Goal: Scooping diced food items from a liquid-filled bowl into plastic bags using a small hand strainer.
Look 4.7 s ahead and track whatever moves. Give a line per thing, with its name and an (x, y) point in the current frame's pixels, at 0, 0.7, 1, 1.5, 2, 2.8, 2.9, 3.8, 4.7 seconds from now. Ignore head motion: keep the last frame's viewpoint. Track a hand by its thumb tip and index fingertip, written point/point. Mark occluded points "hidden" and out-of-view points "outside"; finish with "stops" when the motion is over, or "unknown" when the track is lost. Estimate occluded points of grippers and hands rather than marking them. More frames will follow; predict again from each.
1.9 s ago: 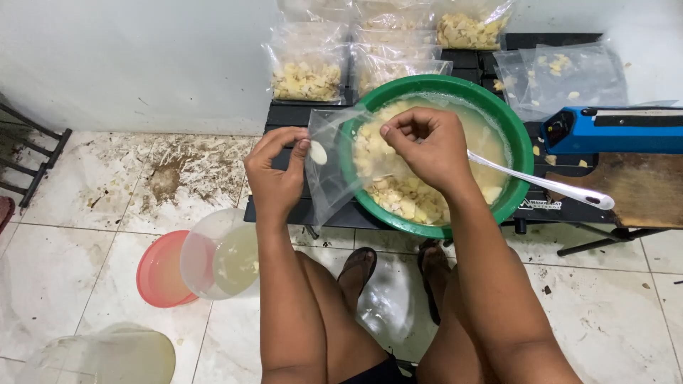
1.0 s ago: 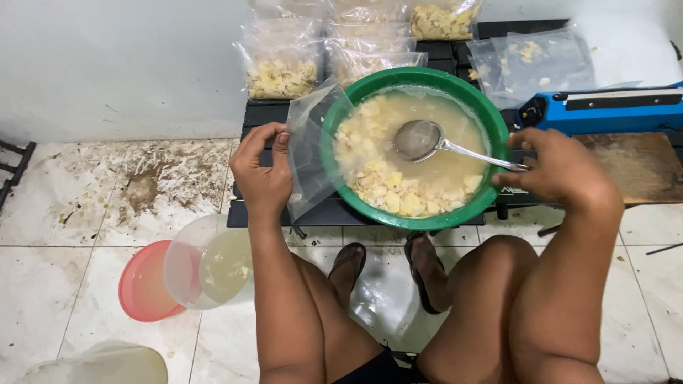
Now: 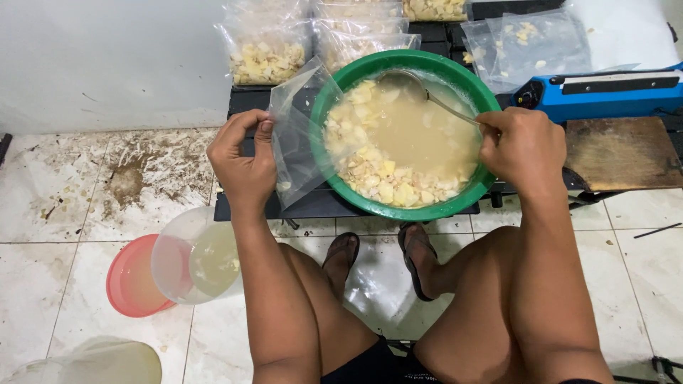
small metal hand strainer: (435, 101) (436, 128) (438, 138) (443, 135) (444, 135) (442, 131) (443, 129) (439, 132) (434, 131)
scoop of diced yellow food: hidden hidden hidden (405, 125) (407, 120) (407, 117) (407, 116) (402, 117) (395, 116)
right hand: (493, 132)/(484, 119) (501, 152)/(493, 138) (495, 159)/(498, 145) (504, 158)/(504, 138) (506, 159)/(504, 139) (505, 156)/(505, 135) (504, 155)/(504, 135) (499, 156)/(498, 138) (496, 155)/(495, 136)

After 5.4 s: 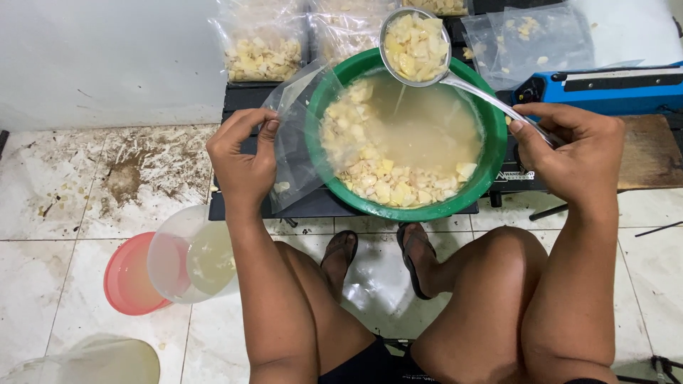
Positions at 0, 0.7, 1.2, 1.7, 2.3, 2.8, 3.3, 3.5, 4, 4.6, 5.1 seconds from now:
small metal hand strainer: (457, 82) (453, 99) (460, 82) (446, 106) (458, 91) (460, 96) (456, 134) (479, 107) (466, 113) (452, 127) (462, 118)
scoop of diced yellow food: (415, 47) (411, 67) (420, 43) (406, 82) (420, 55) (427, 49) (422, 104) (456, 58) (442, 69) (422, 93) (438, 73)
right hand: (518, 127)/(522, 106) (520, 138)/(517, 114) (525, 124)/(527, 104) (512, 137)/(511, 116) (520, 133)/(520, 107) (517, 144)/(518, 126) (510, 179)/(513, 164) (525, 167)/(533, 157) (509, 169)/(516, 158) (500, 177)/(505, 162) (503, 176)/(511, 166)

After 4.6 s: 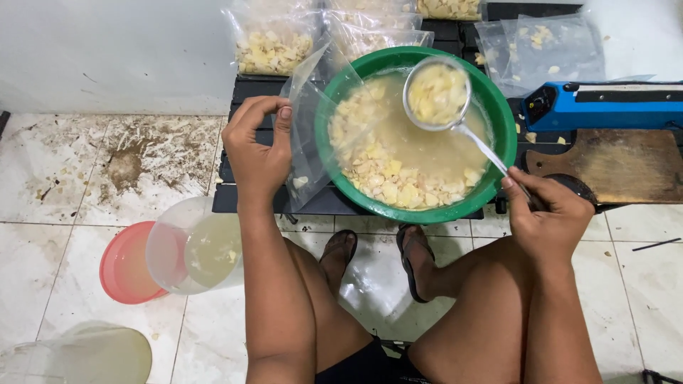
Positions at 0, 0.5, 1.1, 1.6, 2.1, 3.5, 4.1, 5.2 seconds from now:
small metal hand strainer: (465, 130) (477, 122) (478, 120) (471, 126) (449, 141) (458, 137) (481, 118) (463, 129)
scoop of diced yellow food: (438, 94) (455, 75) (457, 68) (450, 77) (418, 107) (430, 103) (458, 73) (439, 84)
right hand: (512, 183)/(518, 168) (514, 182)/(523, 172) (510, 179)/(521, 170) (508, 179)/(515, 170) (496, 187)/(503, 177) (503, 186)/(511, 175) (519, 179)/(531, 175) (507, 183)/(514, 176)

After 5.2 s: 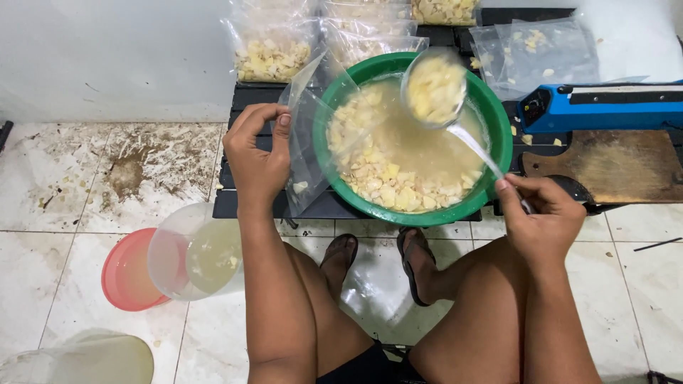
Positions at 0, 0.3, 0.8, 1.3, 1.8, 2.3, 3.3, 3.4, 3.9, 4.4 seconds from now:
small metal hand strainer: (460, 132) (483, 121) (486, 118) (470, 125) (460, 132) (452, 142) (475, 124) (488, 115) (474, 126) (460, 136)
scoop of diced yellow food: (435, 89) (464, 71) (471, 67) (449, 79) (433, 93) (423, 109) (452, 78) (473, 64) (448, 81) (430, 100)
right hand: (504, 185)/(511, 178) (519, 184)/(529, 181) (520, 183)/(529, 182) (509, 184)/(517, 179) (503, 185)/(510, 176) (497, 188)/(505, 178) (513, 184)/(523, 177) (520, 181)/(529, 178) (511, 183)/(520, 177) (503, 187)/(512, 176)

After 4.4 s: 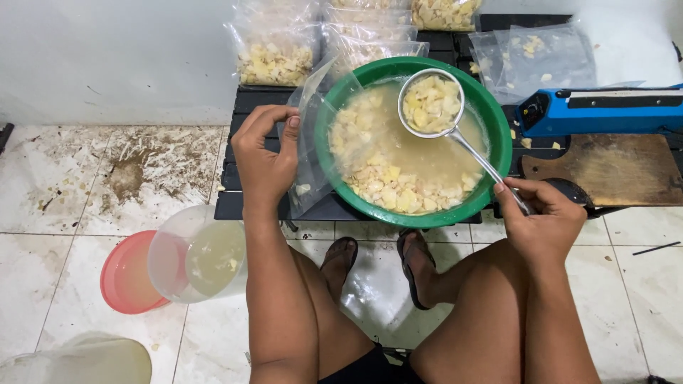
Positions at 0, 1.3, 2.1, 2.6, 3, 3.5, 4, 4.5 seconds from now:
clear plastic bag: (329, 133) (323, 140) (315, 153) (311, 150) (315, 156) stops
small metal hand strainer: (460, 139) (447, 110) (379, 146) (357, 133) (352, 158) (364, 148) stops
scoop of diced yellow food: (431, 103) (400, 74) (329, 152) hidden hidden hidden hidden (293, 192)
left hand: (298, 119)/(297, 114) (306, 122)/(304, 115) (318, 135)/(310, 112) (320, 140)/(321, 115) (329, 144)/(327, 124) (323, 137)/(316, 112) (316, 123)/(319, 119) (313, 118)/(321, 114)
right hand: (502, 189)/(512, 179) (515, 163)/(526, 146) (459, 141)/(464, 129) (436, 117)/(435, 120) (423, 146)/(414, 146) (453, 153)/(428, 144) (458, 163)/(426, 150) (449, 173)/(426, 163)

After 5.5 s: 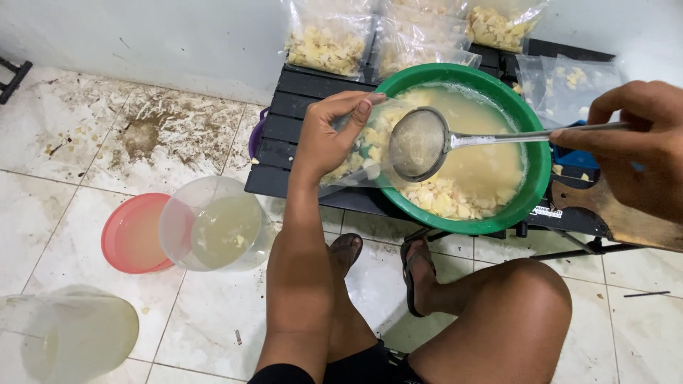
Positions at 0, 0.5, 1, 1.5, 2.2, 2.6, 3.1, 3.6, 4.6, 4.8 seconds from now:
clear plastic bag: (371, 146) (359, 149) (358, 145) (361, 149) (354, 142) (357, 151) (355, 139) (358, 135) (367, 131) (368, 132)
small metal hand strainer: (472, 140) (434, 141) (432, 126) (428, 144) (431, 130) (421, 134) (399, 140) (438, 119) (525, 130) (504, 135)
scoop of diced yellow food: (350, 162) (339, 171) (336, 171) (337, 172) (333, 169) (332, 177) (327, 180) (340, 168) (354, 161) (356, 161)
left hand: (372, 105)/(381, 100) (370, 104)/(380, 100) (365, 102)/(372, 95) (368, 103)/(377, 97) (364, 98)/(372, 88) (378, 119)/(377, 90) (361, 100)/(366, 94) (359, 98)/(366, 87) (356, 90)/(361, 77) (363, 93)/(367, 81)
right hand: (589, 136)/(565, 143) (550, 146)/(516, 144) (553, 123)/(521, 121) (546, 135)/(510, 139) (559, 130)/(520, 132) (527, 150)/(501, 143) (490, 150)/(469, 144) (568, 144)/(530, 135) (578, 178)/(575, 154) (550, 177)/(547, 160)

